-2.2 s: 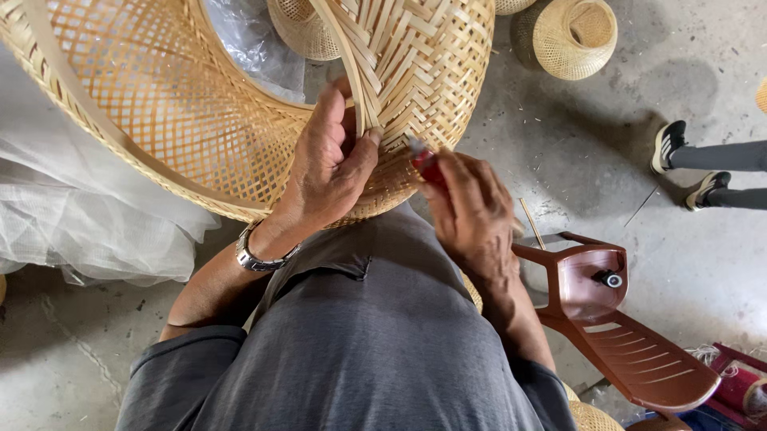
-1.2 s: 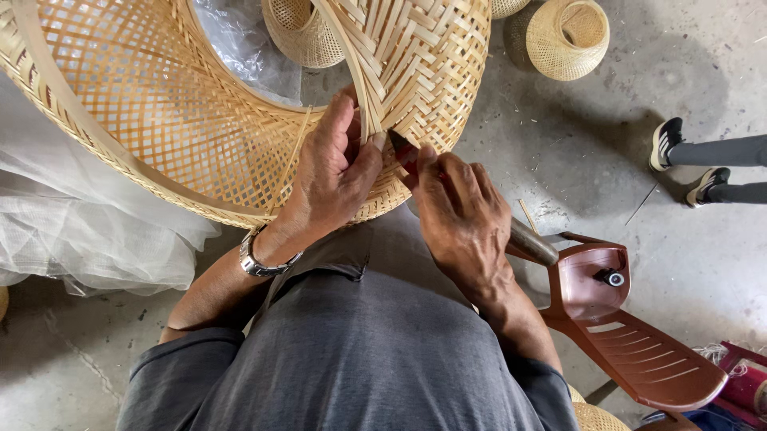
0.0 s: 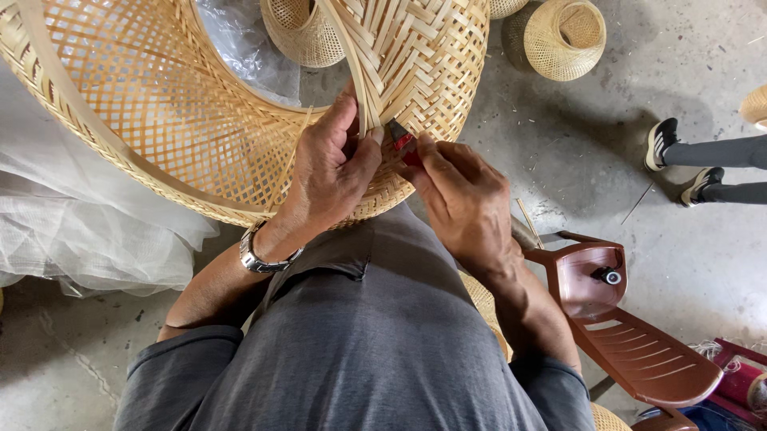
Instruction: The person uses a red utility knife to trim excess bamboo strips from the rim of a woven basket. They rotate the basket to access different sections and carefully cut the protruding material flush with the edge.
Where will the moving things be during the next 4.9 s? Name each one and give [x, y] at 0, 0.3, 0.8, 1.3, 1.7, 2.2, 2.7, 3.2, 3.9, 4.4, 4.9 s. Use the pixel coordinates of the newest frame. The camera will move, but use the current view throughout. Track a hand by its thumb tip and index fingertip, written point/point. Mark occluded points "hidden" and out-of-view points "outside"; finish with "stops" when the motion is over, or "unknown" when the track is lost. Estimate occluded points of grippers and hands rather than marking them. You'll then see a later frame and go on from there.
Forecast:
large woven bamboo basket: [264, 114] [265, 114] [265, 115] [267, 113] [266, 112] [267, 115] [260, 112] [259, 112] [235, 105] stops
red knife with long dark handle: [410, 150] [407, 150] [409, 156] [414, 146] [412, 144] [408, 141] [413, 159] [409, 166] [396, 145] [395, 151] [384, 161]
left hand: [375, 129]/[376, 66] [372, 133]/[374, 69] [372, 129]/[371, 68] [376, 131]/[372, 65] [382, 132]/[369, 64] [382, 122]/[373, 59] [369, 126]/[367, 69] [368, 141]/[367, 71] [363, 138]/[355, 68] [354, 135]/[346, 65] [354, 136]/[346, 69]
right hand: [410, 168]/[419, 140] [411, 174]/[413, 143] [410, 178]/[421, 145] [434, 168]/[428, 137] [426, 167]/[428, 137] [422, 160]/[428, 130] [415, 173]/[420, 154] [408, 182]/[414, 171] [402, 164]/[402, 165] [404, 164]/[402, 166] [381, 179]/[397, 150]

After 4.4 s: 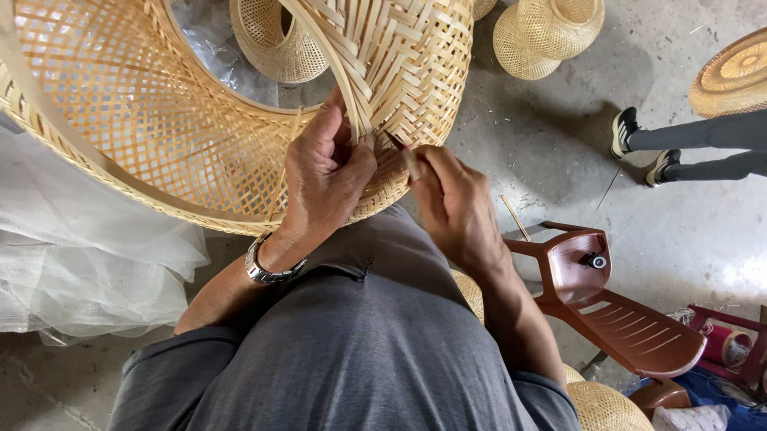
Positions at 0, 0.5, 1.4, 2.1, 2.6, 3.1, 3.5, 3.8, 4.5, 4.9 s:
red knife with long dark handle: [405, 152] [398, 162] [420, 161] [404, 150] [403, 143] [426, 165] [419, 157] [418, 166] [435, 147] [433, 122]
left hand: [364, 140]/[356, 73] [366, 141]/[356, 77] [366, 142]/[359, 81] [368, 140]/[358, 75] [361, 145]/[362, 85] [347, 126]/[356, 87] [350, 139]/[363, 93] [353, 145]/[363, 86] [355, 144]/[364, 91] [358, 140]/[371, 112]
right hand: [415, 164]/[413, 166] [397, 180]/[411, 151] [413, 170]/[431, 138] [411, 159]/[418, 134] [407, 164]/[414, 130] [411, 171]/[419, 128] [391, 148]/[385, 124] [400, 140]/[383, 129] [399, 153]/[404, 119] [406, 146]/[395, 107]

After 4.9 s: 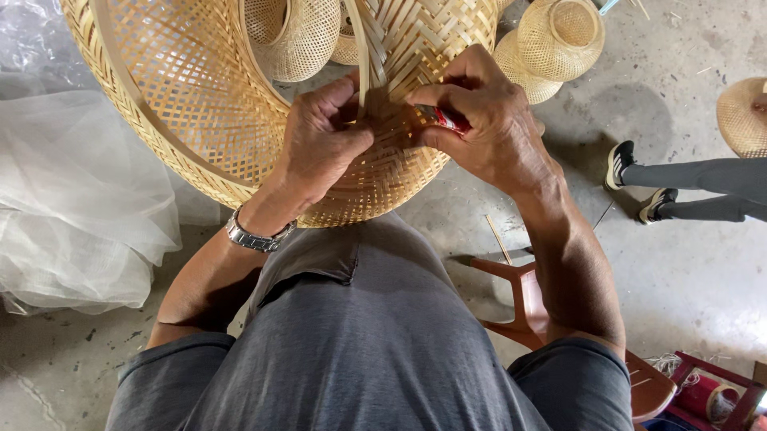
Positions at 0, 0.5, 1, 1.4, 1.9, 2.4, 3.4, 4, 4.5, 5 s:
large woven bamboo basket: [278, 108] [284, 110] [359, 58] [376, 69] [383, 67] [383, 67] [382, 53] [380, 45] [364, 29] [357, 40]
red knife with long dark handle: [448, 120] [447, 120] [402, 109] [397, 119] [396, 118] [386, 124] [389, 127] [387, 123] [389, 122] [392, 127]
left hand: [372, 130]/[388, 103] [379, 128]/[393, 94] [365, 115]/[379, 84] [350, 125]/[378, 78] [358, 124]/[379, 86] [361, 127]/[374, 80] [366, 126]/[385, 91] [365, 122]/[377, 94] [352, 121]/[370, 81] [355, 128]/[369, 85]
right hand: [418, 142]/[413, 100] [417, 137]/[413, 103] [395, 101]/[396, 91] [391, 119]/[398, 108] [388, 118]/[395, 111] [377, 129]/[390, 111] [376, 139]/[391, 117] [376, 135]/[390, 111] [379, 130]/[389, 111] [387, 130]/[395, 114]

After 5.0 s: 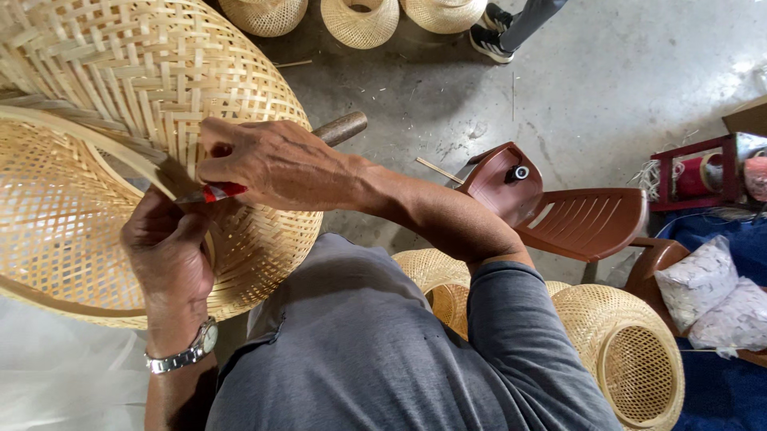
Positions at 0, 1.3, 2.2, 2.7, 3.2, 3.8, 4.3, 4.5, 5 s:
large woven bamboo basket: [141, 144] [173, 110] [212, 150] [202, 133] [212, 120] [164, 166] [130, 198] [129, 219] [132, 232]
red knife with long dark handle: [223, 192] [352, 182] [403, 216] [394, 193] [366, 145] [345, 72] [322, 68] [314, 84] [284, 68]
left hand: [208, 208]/[186, 169] [160, 147]/[168, 132] [135, 137]/[154, 124] [133, 139]/[154, 122] [166, 126]/[178, 115] [147, 95]/[155, 82] [120, 112]/[124, 96] [152, 122]/[121, 85] [195, 155]/[120, 117]
right hand: [221, 196]/[214, 180] [320, 203]/[332, 123] [390, 205]/[388, 212] [383, 184]/[385, 199] [341, 150]/[349, 116] [332, 85]/[324, 75] [314, 86]/[307, 79] [305, 97]/[299, 97] [267, 87]/[246, 62]

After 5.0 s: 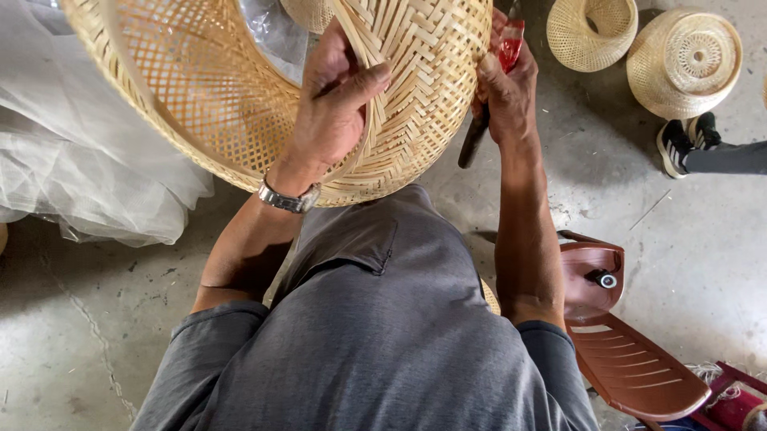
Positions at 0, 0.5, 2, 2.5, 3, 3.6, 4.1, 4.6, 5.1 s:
large woven bamboo basket: [278, 90] [260, 106] [254, 87] [302, 46] [416, 33] [413, 37] [413, 24] outside outside
red knife with long dark handle: [508, 53] [476, 45] [480, 122] [450, 143] [496, 146] [495, 149] [499, 142] [485, 144] [471, 151]
left hand: [389, 73]/outside [376, 62]/[324, 2] [359, 54]/[352, 32] [384, 67]/[378, 63] [412, 81]/[399, 31] [409, 78]/[400, 35] [406, 72]/[396, 40] [402, 62]/[395, 28] [403, 40]/[398, 17]
right hand: [483, 59]/[479, 18] [464, 45]/[454, 48] [496, 119]/[466, 114] [435, 142]/[456, 116] [462, 139]/[520, 90] [464, 145]/[517, 99] [463, 142]/[522, 97] [456, 136]/[515, 99] [437, 136]/[513, 108]

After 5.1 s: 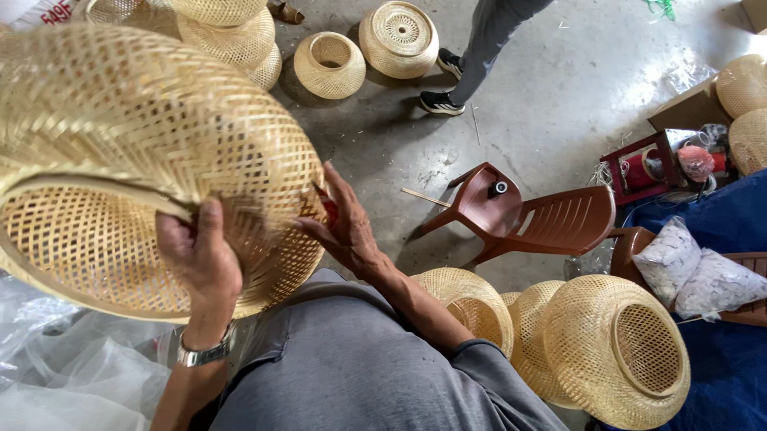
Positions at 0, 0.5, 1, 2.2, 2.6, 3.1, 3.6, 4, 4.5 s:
large woven bamboo basket: [150, 174] [130, 166] [121, 164] [179, 180] [203, 185] [219, 158] [214, 151] [172, 145] [172, 145]
red knife with long dark handle: [330, 210] [336, 213] [341, 216] [350, 185] [354, 185] [360, 184] [359, 183] [356, 185] [336, 195]
left hand: [211, 200]/[196, 191] [196, 168]/[185, 175] [204, 151]/[178, 145] [235, 94]/[243, 93] [227, 63]/[239, 69] [294, 49]/[306, 75] [294, 44]/[305, 72] [284, 59]/[294, 86] [244, 72]/[257, 88]
right hand: [298, 223]/[327, 163] [300, 227]/[339, 165] [310, 220]/[333, 172] [331, 185]/[332, 176] [332, 184]/[334, 179] [347, 179]/[343, 175] [346, 181]/[342, 176] [342, 182]/[341, 182] [317, 192]/[318, 190]

